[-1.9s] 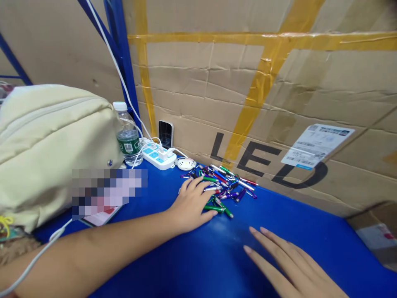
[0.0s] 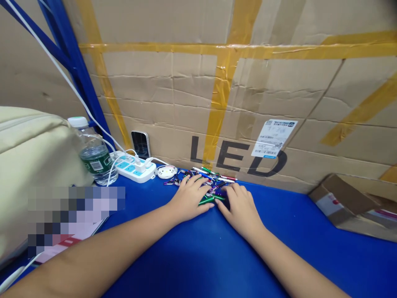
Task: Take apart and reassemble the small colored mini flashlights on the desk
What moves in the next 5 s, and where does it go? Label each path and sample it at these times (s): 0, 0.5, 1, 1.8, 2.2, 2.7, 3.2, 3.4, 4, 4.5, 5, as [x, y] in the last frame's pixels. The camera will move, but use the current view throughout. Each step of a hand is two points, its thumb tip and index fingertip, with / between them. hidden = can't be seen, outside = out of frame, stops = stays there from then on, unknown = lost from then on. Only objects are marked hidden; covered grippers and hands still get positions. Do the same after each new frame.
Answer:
left hand: [212, 205]/[212, 188] [208, 208]/[199, 200] [207, 206]/[194, 203] [207, 206]/[194, 209] [207, 206]/[194, 209] [208, 206]/[195, 209] [209, 209]/[194, 212] [209, 209]/[195, 212] [208, 205]/[198, 206] [209, 206]/[204, 201] [212, 207]/[216, 200]
right hand: [219, 197]/[222, 189] [221, 203]/[227, 209] [223, 203]/[227, 209] [220, 210]/[227, 218] [219, 211]/[228, 219] [223, 207]/[232, 216] [226, 209]/[238, 220] [226, 209]/[237, 221] [218, 215]/[225, 218] [219, 208]/[221, 209] [218, 206]/[218, 208]

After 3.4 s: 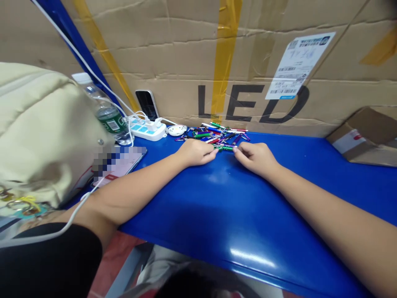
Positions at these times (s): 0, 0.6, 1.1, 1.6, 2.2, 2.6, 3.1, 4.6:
left hand: [218, 151]/[205, 157] [217, 149]/[208, 153] [218, 151]/[213, 149] [220, 150]/[224, 145] [220, 146]/[226, 142] [221, 145]/[226, 140] [223, 146]/[228, 140] [223, 151]/[222, 148]
right hand: [234, 150]/[244, 159] [226, 156]/[233, 160] [227, 151]/[229, 153] [226, 148]/[226, 152] [227, 146]/[223, 146] [229, 144]/[227, 148] [227, 143]/[224, 143] [229, 145]/[228, 139]

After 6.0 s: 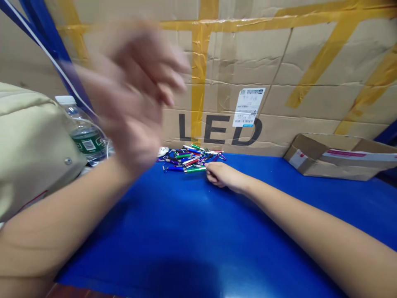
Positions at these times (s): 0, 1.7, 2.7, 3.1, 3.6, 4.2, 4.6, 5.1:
green mini flashlight: hidden hidden [183, 187] [183, 194] [167, 179] [152, 178] stops
blue mini flashlight: [176, 169] [176, 169] [176, 169] [176, 169] [180, 168] [183, 167] [206, 175] [193, 156]
flashlight cap with blue carabiner: [165, 169] [165, 169] [165, 169] hidden hidden hidden hidden [205, 173]
right hand: [204, 164]/[212, 176] [203, 160]/[210, 174] [207, 177]/[215, 184] [221, 188]/[227, 195] [223, 186]/[236, 194] [223, 185]/[230, 191] [211, 185]/[208, 167] [206, 185]/[206, 159]

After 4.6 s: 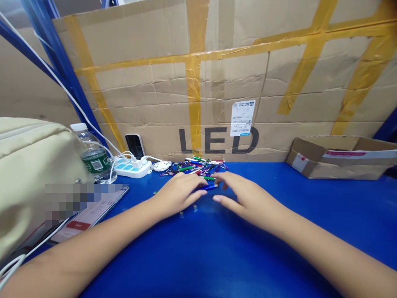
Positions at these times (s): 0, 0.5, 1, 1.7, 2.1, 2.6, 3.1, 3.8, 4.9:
blue mini flashlight: [209, 187] [194, 169] [195, 180] [200, 192] [206, 194] [198, 187] [203, 196] [201, 201] [173, 186]
flashlight cap with blue carabiner: hidden [208, 185] [211, 195] [217, 191] [219, 188] [253, 190] [248, 192] hidden hidden
left hand: [205, 193]/[207, 187] [207, 174]/[207, 170] [210, 184]/[201, 175] [210, 192]/[213, 190] [213, 197]/[214, 190] [204, 188]/[208, 181] [207, 197]/[213, 190] [208, 199]/[211, 206] [180, 185]/[186, 185]
right hand: [216, 196]/[210, 178] [210, 196]/[207, 171] [210, 195]/[208, 199] [215, 197]/[221, 203] [222, 194]/[225, 197] [250, 188]/[260, 198] [213, 186]/[217, 203] [215, 199]/[217, 202] [235, 189]/[244, 193]

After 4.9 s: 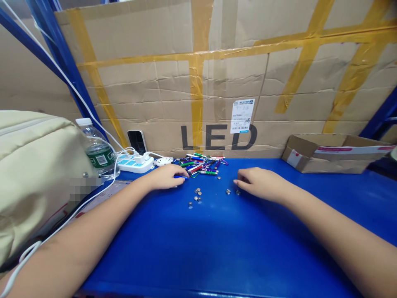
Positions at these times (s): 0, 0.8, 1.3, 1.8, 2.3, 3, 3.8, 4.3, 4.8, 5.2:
blue mini flashlight: [181, 176] [169, 184] stops
purple mini flashlight: hidden hidden [177, 163] [199, 161] [203, 172] [213, 179] [208, 185] [206, 178] [215, 186] [212, 179]
left hand: [184, 179]/[189, 179] [179, 169]/[181, 168] [182, 165]/[183, 163] [208, 165]/[204, 159] [214, 176]/[207, 171] [213, 184]/[219, 177] [214, 190]/[221, 183] [210, 182]/[216, 175] [215, 191]/[223, 187] [215, 184]/[221, 178]
right hand: [236, 181]/[243, 186] [234, 182]/[233, 185] [231, 180]/[229, 181] [214, 190]/[209, 172] [215, 189]/[222, 190] [224, 188]/[227, 190] [222, 184]/[220, 185] [245, 187]/[242, 190] [220, 176]/[227, 201] [221, 171]/[228, 191]

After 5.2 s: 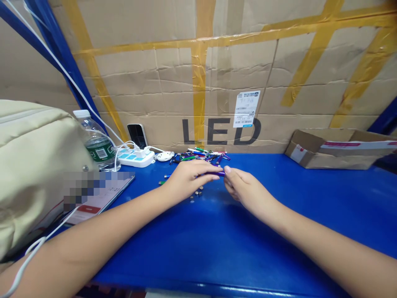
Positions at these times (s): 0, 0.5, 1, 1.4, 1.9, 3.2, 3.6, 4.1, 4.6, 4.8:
purple mini flashlight: [216, 173] [201, 185] [183, 172] [184, 181] [177, 175] stops
red mini flashlight: hidden hidden hidden hidden hidden [223, 189] [229, 195] [225, 183] [209, 175] [215, 175]
left hand: [218, 178]/[224, 172] [208, 184]/[209, 190] [191, 171]/[190, 177] [193, 173]/[180, 179] [182, 168]/[171, 173] [220, 168]/[217, 170] [230, 196]/[227, 165] [232, 201]/[231, 165] [219, 172]/[223, 166] [222, 175]/[225, 181]
right hand: [225, 165]/[232, 185] [222, 184]/[232, 190] [238, 193]/[248, 200] [233, 186]/[248, 193] [232, 190]/[240, 195] [222, 175]/[215, 168] [224, 170]/[225, 169] [228, 169]/[222, 155] [227, 177]/[218, 167] [230, 171]/[223, 172]

